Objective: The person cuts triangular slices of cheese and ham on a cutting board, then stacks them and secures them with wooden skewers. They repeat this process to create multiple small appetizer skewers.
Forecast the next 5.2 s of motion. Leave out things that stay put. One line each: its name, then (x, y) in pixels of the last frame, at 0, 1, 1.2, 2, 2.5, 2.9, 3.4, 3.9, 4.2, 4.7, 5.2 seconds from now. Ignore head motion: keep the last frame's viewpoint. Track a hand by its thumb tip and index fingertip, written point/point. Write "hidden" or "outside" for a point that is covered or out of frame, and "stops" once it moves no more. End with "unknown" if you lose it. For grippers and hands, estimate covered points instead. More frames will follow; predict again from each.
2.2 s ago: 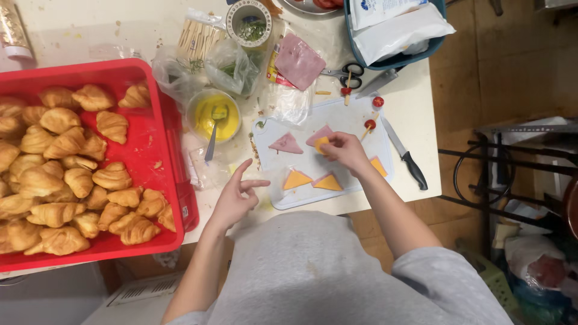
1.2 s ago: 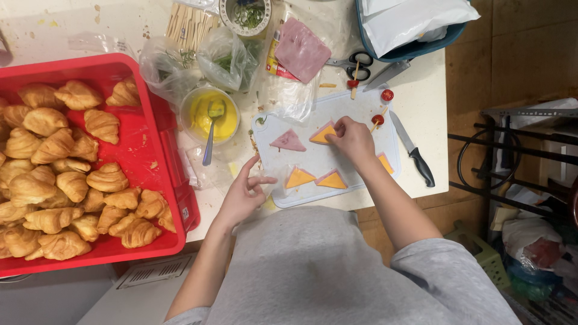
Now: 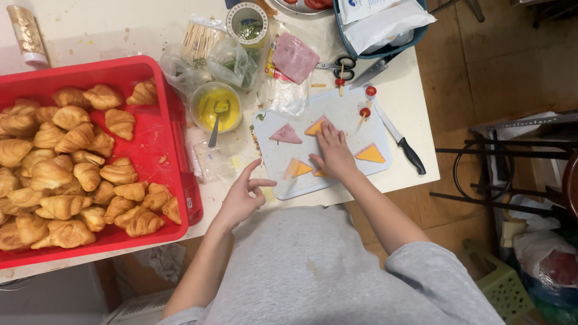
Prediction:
orange cheese triangle: (315, 128) (322, 127) (321, 128) (318, 153) stops
pink ham triangle: (322, 122) (325, 121) (324, 123) (318, 151) stops
clear plastic cheese wrapper: (277, 176) (271, 176) (269, 176) (265, 178) (290, 169) (310, 186) (296, 116) (307, 95) (313, 84) hidden hidden
cherry tomato skewer: (340, 81) (340, 81) (340, 81) (340, 81) (340, 81) (340, 81) (340, 81) (340, 81) (340, 81) (340, 81) (321, 92)
left hand: (262, 198)/(259, 160) (255, 196)/(252, 159) (254, 197)/(251, 160) (251, 194)/(248, 166) (270, 180)/(281, 148) (311, 198)/(312, 170) (302, 123)/(298, 105) (307, 84)/(301, 86) (313, 84)/(310, 80) (293, 117)/(288, 107) (278, 183)/(278, 173)
right hand: (313, 157)/(320, 132) (323, 133)/(336, 127) (322, 133)/(334, 125) (323, 152)/(330, 144) (311, 176)/(314, 175) (324, 186)/(315, 178) (355, 106)/(360, 102) (335, 96)/(336, 97) (310, 89)/(307, 87) (342, 106)/(339, 99) (319, 102)/(327, 105)

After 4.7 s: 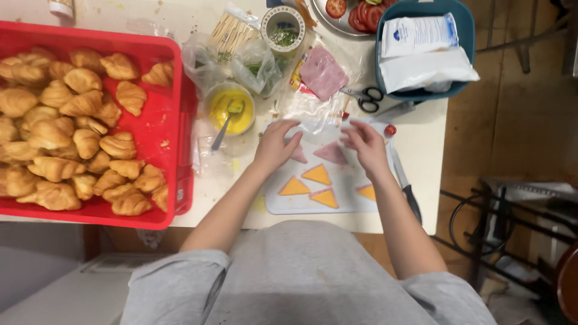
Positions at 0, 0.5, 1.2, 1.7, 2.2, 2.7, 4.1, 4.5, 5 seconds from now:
cherry tomato skewer: (345, 116) (333, 117) (360, 144) (357, 140) stops
square orange cheese slice: hidden hidden hidden hidden hidden hidden (425, 70) (439, 70) (464, 151)
plain white pouch: (427, 70) (427, 70) (427, 70) (427, 70) (427, 70) (427, 70) (437, 34) (434, 47) (414, 78)
white pouch with blue print: (419, 34) (419, 34) (419, 34) (419, 34) (419, 34) (419, 34) (444, 48) (428, 37) (428, 37)
left hand: (299, 136)/(297, 124) (269, 199)/(272, 188) (265, 189)/(268, 176) (295, 152)/(293, 139) (293, 152)/(292, 140) (323, 148)/(321, 133) (429, 44)/(435, 29) (423, 52)/(431, 40) (407, 91)/(426, 69)
right hand: (351, 133)/(351, 124) (331, 122)/(338, 125) (355, 147)/(362, 148) (375, 206)/(373, 205) (407, 167)/(404, 167) (435, 95)/(434, 91) (429, 88)/(429, 77) (449, 86)/(452, 78) (496, 152)/(490, 148)

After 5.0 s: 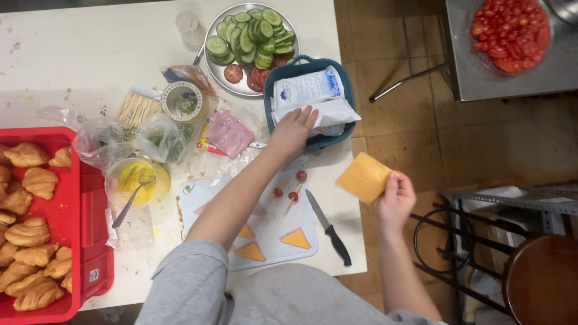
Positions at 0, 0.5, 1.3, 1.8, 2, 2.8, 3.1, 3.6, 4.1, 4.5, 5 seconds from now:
ham and cheese triangle stack: (222, 239) (222, 239) (222, 239) (222, 239) (222, 239) (204, 243) (237, 231) (266, 203) stops
square orange cheese slice: (365, 177) (306, 214) (202, 240) (168, 248) (159, 246) (151, 253) (172, 245) (195, 240) (202, 243) stops
black-handled knife: (329, 228) (329, 220) (329, 208) (279, 237) (215, 228) (208, 228) (251, 215) (276, 182) (244, 208) stops
plain white pouch: (323, 115) (309, 104) (309, 104) (309, 104) (309, 104) (309, 104) (309, 104) (309, 104) (309, 104) hidden hidden
left hand: (305, 131)/(314, 109) (295, 220)/(295, 205) (194, 249)/(192, 231) (159, 247)/(169, 242) (149, 245)/(160, 241) (141, 252)/(152, 246) (163, 245)/(172, 240) (187, 243)/(185, 234) (215, 226)/(214, 219) stops
right hand: (390, 174)/(385, 171) (315, 203)/(313, 197) (332, 225)/(337, 211) (271, 250)/(275, 259) (216, 241)/(224, 229) (208, 247)/(218, 236) (243, 233)/(253, 230) (276, 200)/(281, 192) (243, 222)/(247, 214) stops

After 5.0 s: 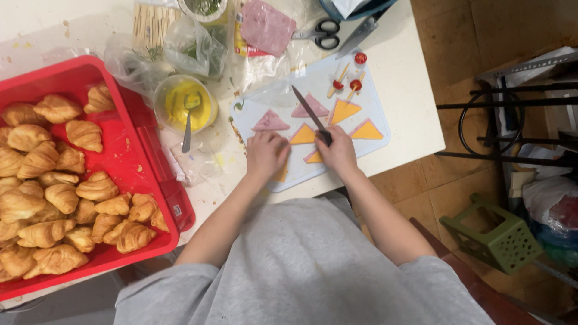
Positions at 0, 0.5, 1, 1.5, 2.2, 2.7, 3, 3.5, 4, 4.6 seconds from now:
square orange cheese slice: (278, 166) (278, 169) (274, 171) (275, 158) (279, 156) stops
black-handled knife: (319, 125) (338, 141) (325, 143) (312, 176) (292, 169) (291, 167) (291, 166) (294, 176) (300, 191) (318, 212)
left hand: (289, 148)/(285, 143) (288, 147)/(286, 143) (286, 147)/(282, 145) (283, 193)/(278, 165) (281, 183)/(268, 155) (282, 181)/(268, 155) (281, 166)/(263, 143) stops
right hand: (317, 141)/(318, 134) (329, 155)/(334, 148) (317, 158)/(320, 148) (310, 185)/(312, 187) (293, 175)/(300, 176) (291, 172)/(299, 174) (290, 173)/(299, 176) (294, 184)/(303, 188) (299, 201)/(308, 201) (322, 226)/(330, 226)

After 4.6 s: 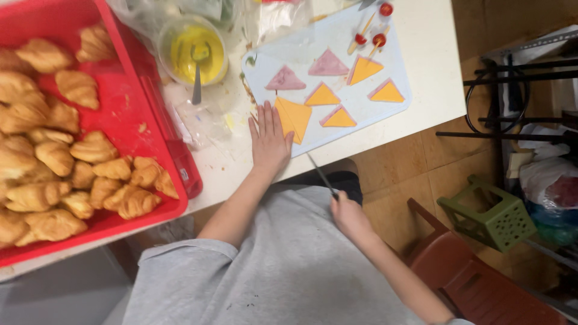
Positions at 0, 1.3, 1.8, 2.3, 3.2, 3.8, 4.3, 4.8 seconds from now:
black-handled knife: (329, 185) (301, 143) (291, 140) (291, 140) (297, 148) (317, 169) (359, 172) (428, 67)
left hand: (292, 134)/(272, 109) (291, 144)/(278, 119) (293, 143)/(277, 116) (293, 144)/(277, 117) (291, 133)/(272, 111) (293, 134)/(273, 108) (288, 131)/(269, 108) (295, 133)/(282, 96)
right hand: (334, 199)/(341, 200) (306, 149)/(310, 151) (303, 146)/(309, 151) (303, 145)/(310, 150) (307, 153)/(314, 157) (324, 176)/(330, 175) (365, 180)/(368, 185) (417, 93)/(427, 80)

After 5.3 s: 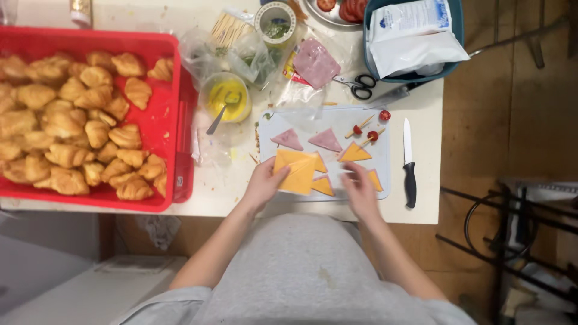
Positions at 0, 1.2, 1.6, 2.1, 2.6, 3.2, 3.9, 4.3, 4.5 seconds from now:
square orange cheese slice: (294, 172) (358, 159) (344, 175) (330, 180) (303, 188) (287, 184) (295, 182) (300, 174) (302, 170)
left hand: (289, 168)/(292, 163) (353, 176)/(366, 163) (337, 179)/(346, 171) (326, 183)/(333, 177) (294, 188)/(301, 184) (284, 182)/(291, 177) (290, 186)/(297, 181) (292, 178)/(299, 173) (295, 174)/(302, 168)
right hand: (344, 177)/(345, 164) (379, 168)/(363, 168) (496, 201)/(500, 187) (409, 248)/(441, 232) (481, 299)/(545, 309) (456, 268)/(558, 270) (391, 210)/(453, 194) (509, 313)/outside outside

